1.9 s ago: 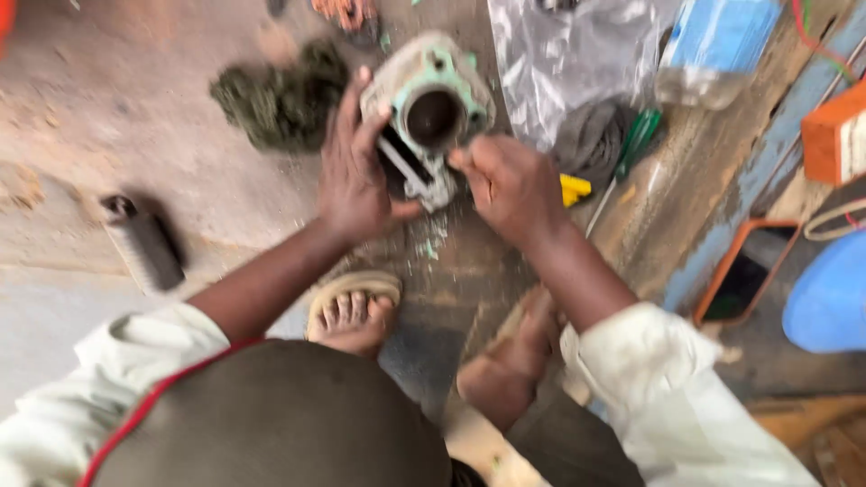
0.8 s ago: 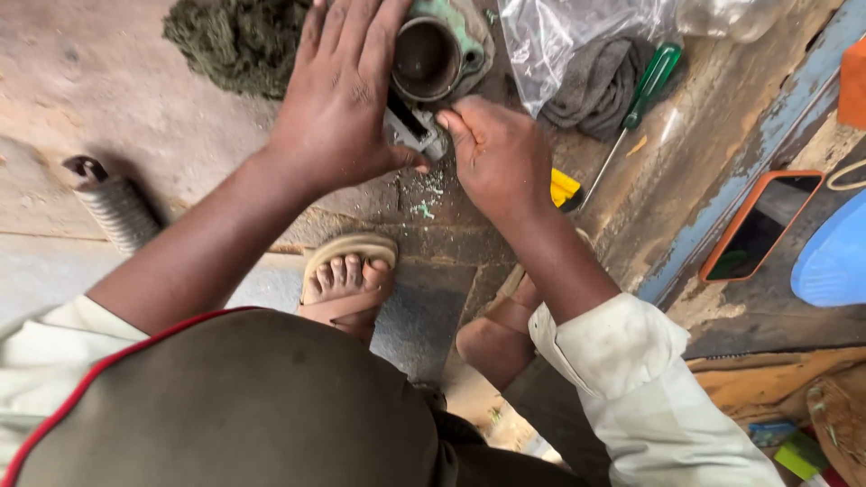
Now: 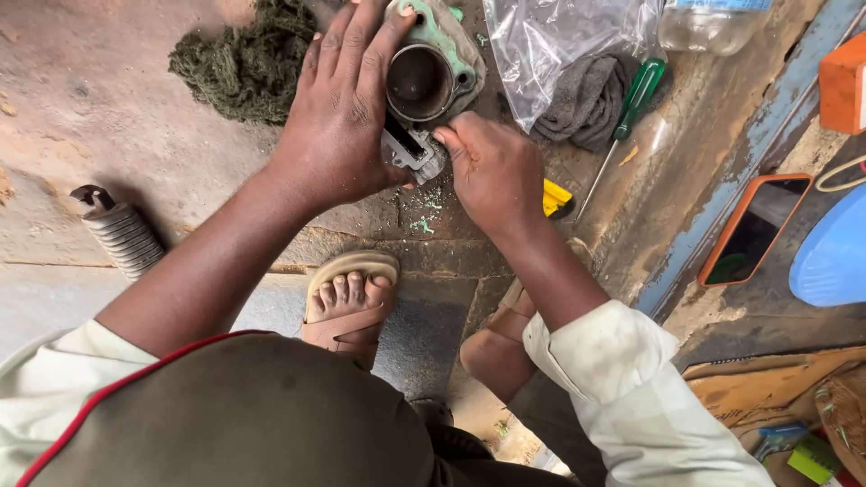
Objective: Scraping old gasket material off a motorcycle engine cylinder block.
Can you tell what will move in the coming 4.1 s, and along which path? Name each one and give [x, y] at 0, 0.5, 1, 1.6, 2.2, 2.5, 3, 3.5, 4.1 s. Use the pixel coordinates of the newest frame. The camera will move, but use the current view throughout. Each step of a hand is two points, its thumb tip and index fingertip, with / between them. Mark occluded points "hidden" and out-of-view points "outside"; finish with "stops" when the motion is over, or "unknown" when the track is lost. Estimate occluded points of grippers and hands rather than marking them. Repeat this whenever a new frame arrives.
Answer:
metal engine cylinder block: [421, 87] [421, 83] [425, 90] [422, 79] [422, 77] [423, 69] [424, 60] [425, 79] [429, 78]
yellow utility knife: [549, 195] [551, 193] [548, 206] [544, 193] [552, 186] [557, 177] [556, 170] [566, 166] [572, 165]
left hand: [410, 175]/[401, 12] [412, 172]/[402, 3] [419, 180]/[409, 23] [414, 164]/[402, 1] [414, 162]/[402, 3] [413, 165]/outside [419, 154]/outside [421, 171]/[407, 11] [419, 170]/[409, 9]
right hand: [436, 133]/[462, 148] [437, 132]/[458, 141] [440, 135]/[461, 150] [442, 128]/[458, 140] [436, 121]/[460, 134] [444, 120]/[459, 118] [441, 137]/[450, 138] [447, 124]/[463, 128] [447, 126]/[468, 128]

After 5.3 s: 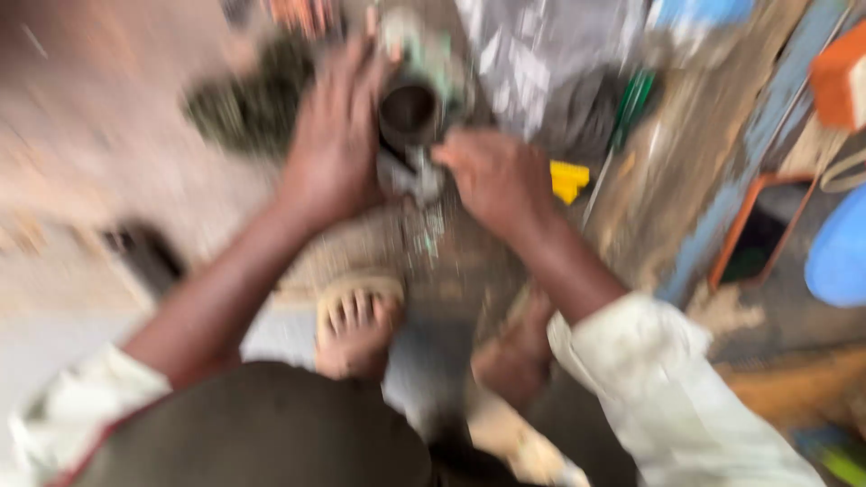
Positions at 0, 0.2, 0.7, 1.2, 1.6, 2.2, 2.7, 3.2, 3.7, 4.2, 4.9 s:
metal engine cylinder block: [411, 108] [410, 114] [408, 115] [410, 117] [414, 116] [410, 115] [412, 113] [419, 115] [416, 112] [413, 121] [415, 134]
yellow utility knife: [558, 179] [562, 180] [531, 200] [537, 195] [540, 201] [543, 204] [532, 198] [541, 204] [571, 203] [555, 189] [553, 207]
left hand: [409, 199]/[385, 51] [409, 206]/[384, 59] [408, 199]/[383, 52] [407, 201]/[384, 54] [414, 201]/[390, 49] [404, 198]/[387, 53] [401, 196]/[390, 48] [415, 193]/[395, 51] [414, 207]/[393, 50] [410, 205]/[388, 58] [415, 214]/[395, 72]
right hand: [440, 145]/[448, 147] [434, 154]/[458, 156] [429, 174]/[448, 174] [436, 166]/[453, 165] [430, 154]/[451, 159] [431, 162]/[452, 166] [430, 157]/[438, 158] [439, 162]/[456, 168] [441, 171]/[451, 173] [440, 159]/[458, 158] [436, 175]/[452, 173]

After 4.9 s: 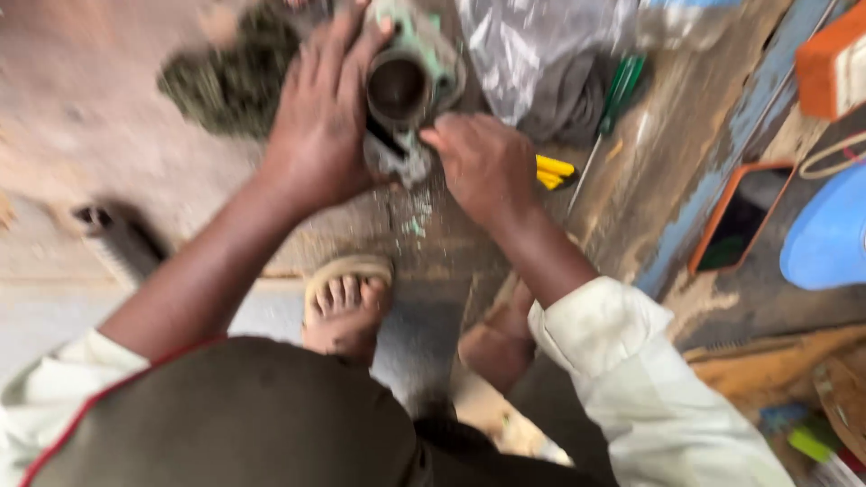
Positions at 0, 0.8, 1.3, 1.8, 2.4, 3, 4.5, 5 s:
metal engine cylinder block: [402, 92] [402, 80] [398, 76] [396, 69] [404, 69] [403, 54] [397, 72] [399, 62]
yellow utility knife: [544, 169] [551, 215] [495, 195] [495, 195] [495, 195] [495, 195] [495, 195] [473, 189]
green-handled screwdriver: [604, 130] [604, 130] [606, 118] [679, 39] [419, 193] [421, 151] [572, 45] [574, 48]
left hand: [402, 179]/[379, 21] [406, 175]/outside [396, 183]/[361, 5] [416, 180]/[329, 44] [419, 188]/[322, 42] [418, 148]/[320, 23] [418, 181]/[324, 45] [422, 174]/[319, 34]
right hand: [425, 137]/[441, 135] [429, 178]/[446, 178] [571, 150]/[609, 159] [598, 90]/[609, 82] [406, 151]/[411, 142] [395, 118]/[425, 127] [550, 112]/[564, 89] [483, 193]/[482, 169]

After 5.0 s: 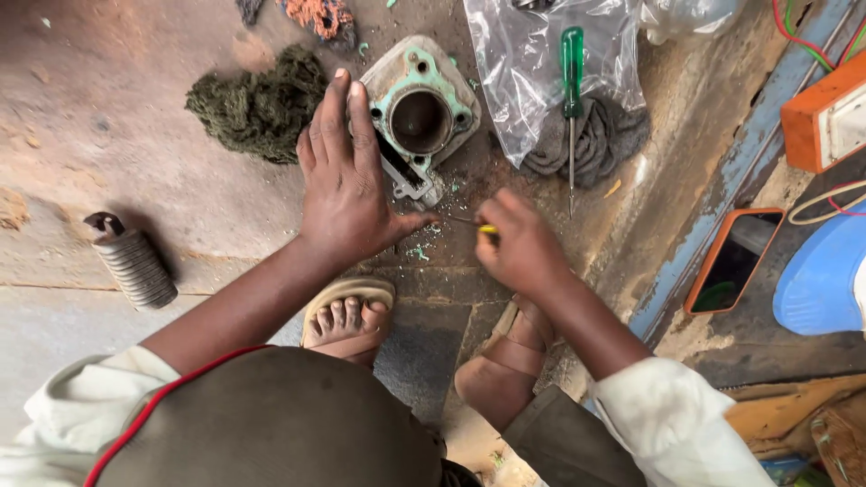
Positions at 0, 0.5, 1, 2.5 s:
yellow utility knife: [489, 231] [493, 218] [471, 211] [490, 224]
left hand: [430, 216]/[354, 94] [431, 220]/[389, 75] [435, 198]/[391, 71] [441, 190]/[391, 66]
right hand: [484, 236]/[484, 214] [448, 193]/[438, 156] [451, 181]/[447, 154] [454, 187]/[451, 161]

